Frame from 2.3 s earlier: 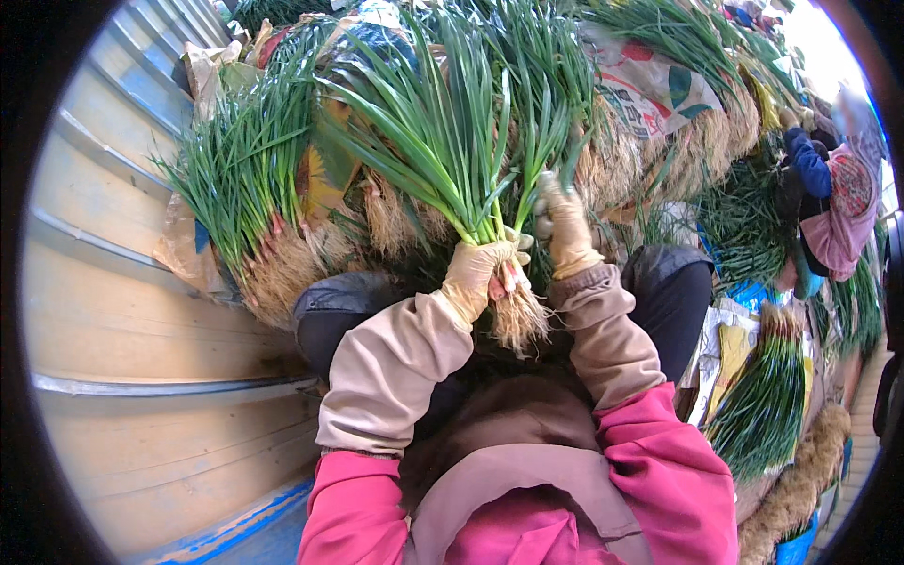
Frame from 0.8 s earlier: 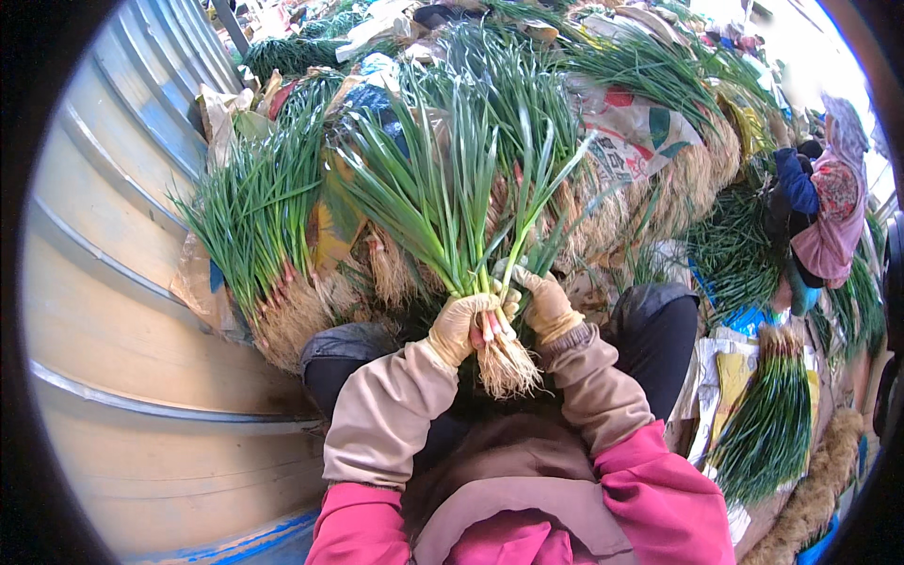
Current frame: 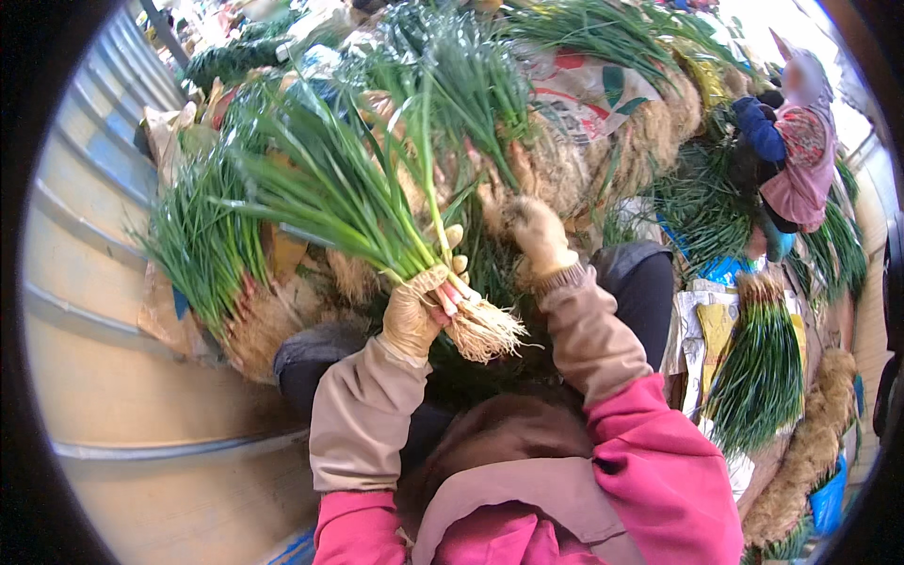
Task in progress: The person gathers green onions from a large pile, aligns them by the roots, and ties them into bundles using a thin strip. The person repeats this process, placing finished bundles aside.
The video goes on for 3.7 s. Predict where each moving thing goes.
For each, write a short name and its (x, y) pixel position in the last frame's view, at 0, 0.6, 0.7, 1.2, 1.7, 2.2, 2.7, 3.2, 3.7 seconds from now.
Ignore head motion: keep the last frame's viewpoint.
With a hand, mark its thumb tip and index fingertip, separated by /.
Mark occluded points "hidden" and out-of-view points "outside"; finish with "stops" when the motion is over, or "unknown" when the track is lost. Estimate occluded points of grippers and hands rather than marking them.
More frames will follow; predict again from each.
bunch of green onions: (381, 226) (385, 223) (394, 218) (398, 220) (399, 221) (408, 228) (414, 239) stops
thin green onion stalk: hidden (568, 124) (650, 137) hidden hidden hidden hidden hidden hidden
left hand: (442, 270)/(443, 234) (443, 263)/(441, 237) (444, 264)/(443, 238) (451, 267)/(452, 238) (453, 262)/(457, 237) (465, 265)/(471, 252) (464, 280)/(474, 267) (460, 284)/(463, 263) (470, 288)/(470, 274)
right hand: (508, 217)/(506, 207) (602, 176)/(598, 167) (667, 193)/(668, 179) (678, 268)/(678, 264) (507, 186)/(509, 184) (486, 253)/(487, 252) (487, 194)/(473, 206) (495, 217)/(483, 221) (503, 177)/(495, 188)

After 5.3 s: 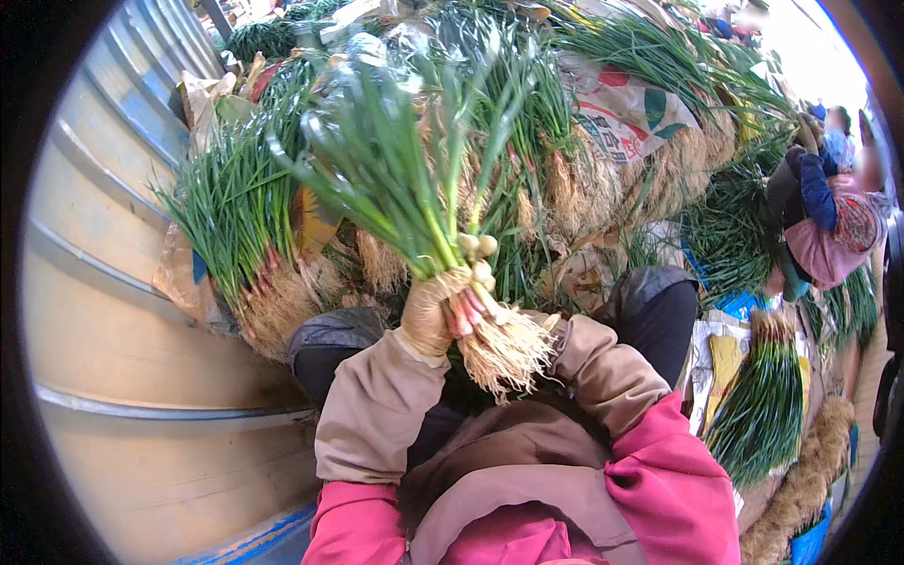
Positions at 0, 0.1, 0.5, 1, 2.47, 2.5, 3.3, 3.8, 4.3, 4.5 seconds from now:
bunch of green onions: (417, 226) (402, 222) (421, 212) (421, 223) (420, 219) (416, 220) (415, 222) (419, 221) (424, 218) (436, 213)
left hand: (466, 275)/(469, 239) (454, 266)/(456, 228) (467, 257)/(462, 227) (471, 254)/(477, 233) (455, 264)/(466, 243) (455, 262)/(469, 246) (462, 257)/(466, 228) (468, 259)/(466, 229) (474, 256)/(473, 230) (480, 254)/(481, 230)
right hand: (495, 298)/(489, 300) (505, 289)/(499, 285) (522, 173)/(526, 169) (542, 189)/(544, 188) (534, 214)/(539, 210) (530, 218)/(535, 216) (649, 212)/(647, 210) (675, 305)/(677, 303) (548, 159)/(544, 154) (549, 152)/(548, 155)

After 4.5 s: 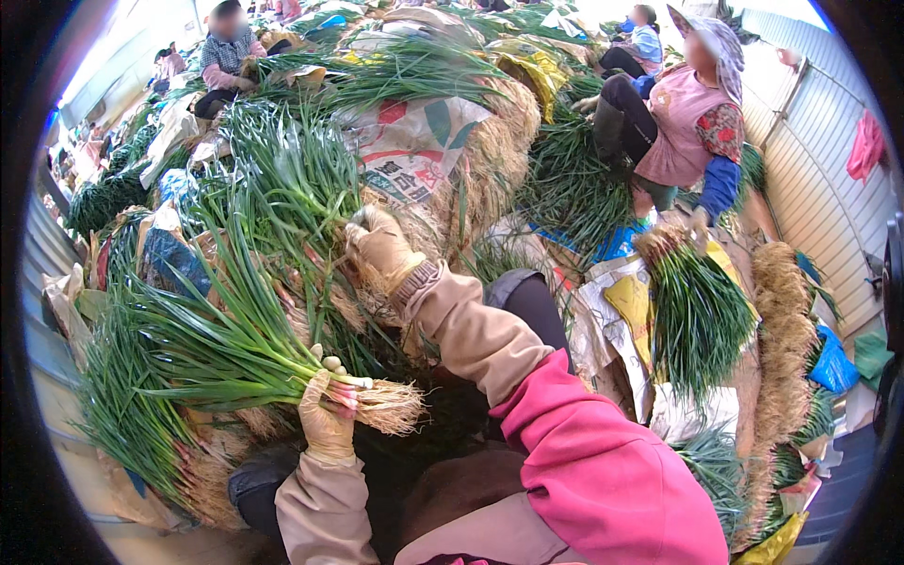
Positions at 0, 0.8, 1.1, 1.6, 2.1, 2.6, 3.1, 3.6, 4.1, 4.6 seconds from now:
bunch of green onions: (268, 356) (269, 368) (254, 376) (265, 380) (272, 383) (271, 381) (278, 382) (281, 381) (272, 375) (256, 383)
left hand: (323, 374)/(316, 347) (319, 383)/(314, 369) (297, 387)/(295, 370) (316, 388)/(312, 376) (323, 396)/(325, 384) (334, 389)/(345, 391) (335, 396)/(338, 385) (342, 393)/(345, 385) (326, 381)/(331, 374) (304, 395)/(306, 383)
right hand: (348, 231)/(349, 234) (354, 372)/(356, 364) (373, 336)/(370, 346) (353, 360)/(353, 364) (314, 325)/(313, 339) (315, 358)/(311, 345) (373, 345)/(368, 346) (327, 266)/(319, 285) (323, 231)/(328, 256) (356, 320)/(346, 317)

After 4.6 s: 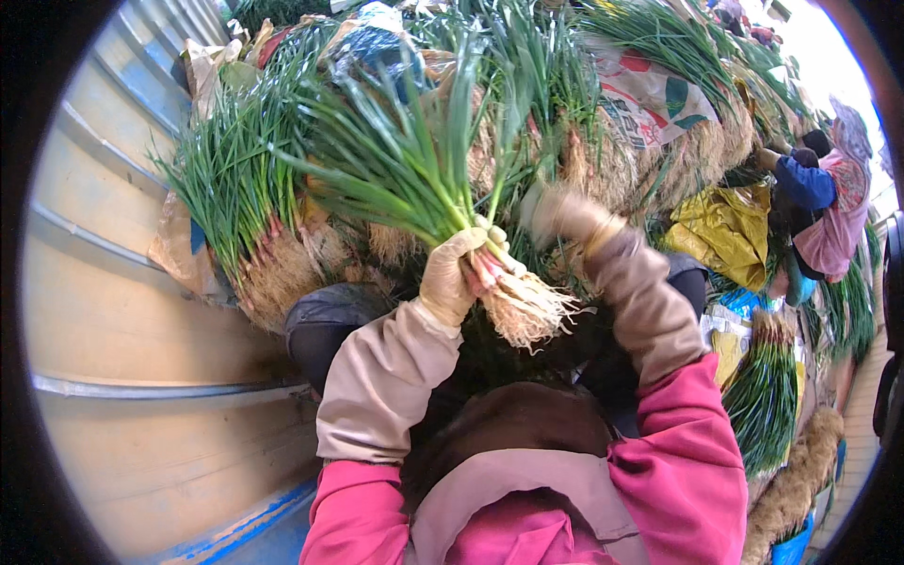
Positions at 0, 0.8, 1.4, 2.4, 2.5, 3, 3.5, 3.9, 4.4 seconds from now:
bunch of green onions: (431, 198) (450, 199) (463, 199) (455, 199) (451, 204) (455, 217) (455, 200) (447, 198) (443, 199)
left hand: (475, 234)/(482, 226) (473, 234)/(482, 223) (504, 246)/(503, 232) (505, 243)/(506, 234) (504, 245)/(506, 236) (510, 260)/(516, 254) (502, 252)/(504, 239) (485, 239)/(500, 220) (491, 236)/(501, 218)
right hand: (547, 205)/(538, 197) (699, 304)/(691, 304) (659, 182)/(656, 174) (519, 224)/(514, 225) (522, 221)/(515, 224) (519, 225)/(515, 221) (528, 204)/(522, 205) (584, 173)/(591, 171) (573, 184)/(572, 189)

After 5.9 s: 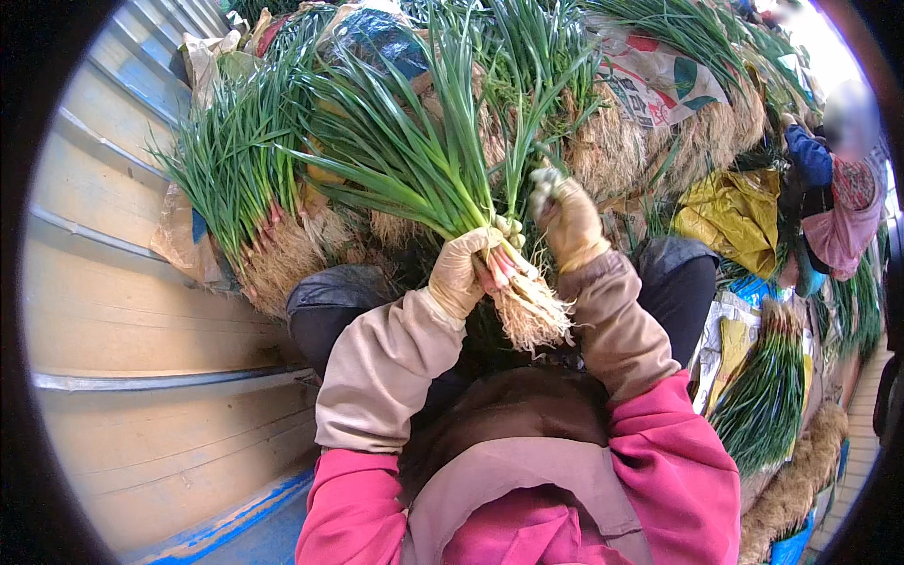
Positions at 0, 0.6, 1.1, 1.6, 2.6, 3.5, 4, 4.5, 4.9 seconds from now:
bunch of green onions: (449, 198) (454, 183) (446, 182) (460, 179) (450, 188) (449, 186) (441, 193) (449, 195) (452, 198)
left hand: (490, 232)/(505, 224) (495, 228)/(512, 200) (488, 218)/(501, 190) (501, 222)/(531, 204) (483, 235)/(499, 227) (494, 236)/(509, 227) (494, 241)/(506, 234) (491, 248)/(504, 248) (490, 256)/(505, 256)
right hand: (548, 172)/(539, 175) (588, 133)/(594, 129) (575, 164)/(576, 160) (522, 246)/(525, 245) (497, 212)/(492, 207) (548, 178)/(544, 178) (502, 182)/(499, 179) (520, 211)/(522, 220) (583, 171)/(581, 170)

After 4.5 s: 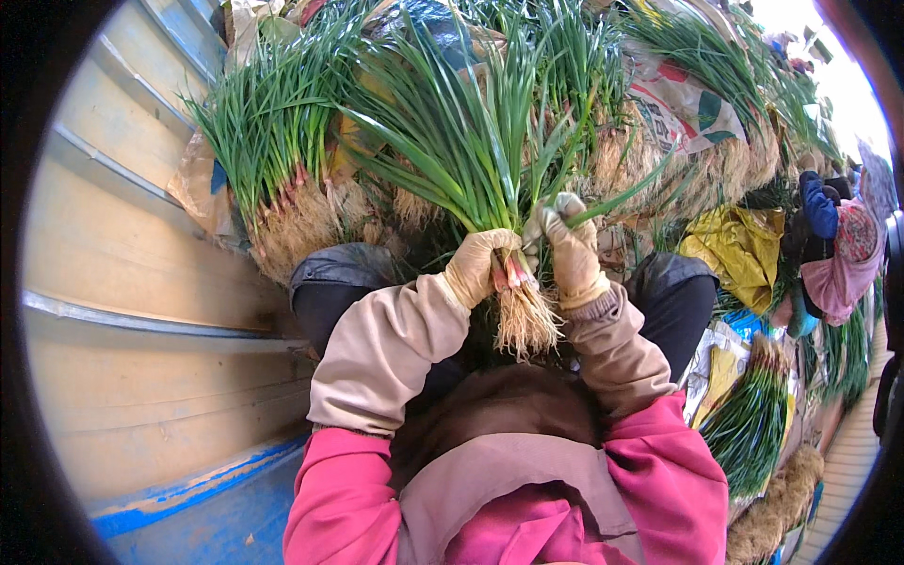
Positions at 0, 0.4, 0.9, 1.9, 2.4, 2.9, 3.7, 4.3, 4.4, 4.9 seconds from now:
bunch of green onions: (477, 184) (480, 187) (482, 190) (488, 88) (511, 116) (517, 26) (179, 144) (321, 96) (341, 120) (337, 92)
left hand: (511, 239)/(522, 241) (509, 247)/(523, 250) (515, 234)/(526, 249) (560, 90)/(571, 103) (577, 134)/(596, 151) (586, 66)/(595, 77) (201, 146)/(209, 123) (345, 122)/(344, 125) (361, 152)/(360, 154) (353, 103)/(323, 111)
right hand: (544, 208)/(545, 216) (604, 181)/(602, 180) (553, 221)/(545, 220) (664, 315)/(646, 311) (623, 240)/(619, 238) (558, 239)/(551, 225) (471, 228)/(452, 214) (464, 260)/(454, 253) (480, 268)/(469, 259) (479, 275)/(472, 269)

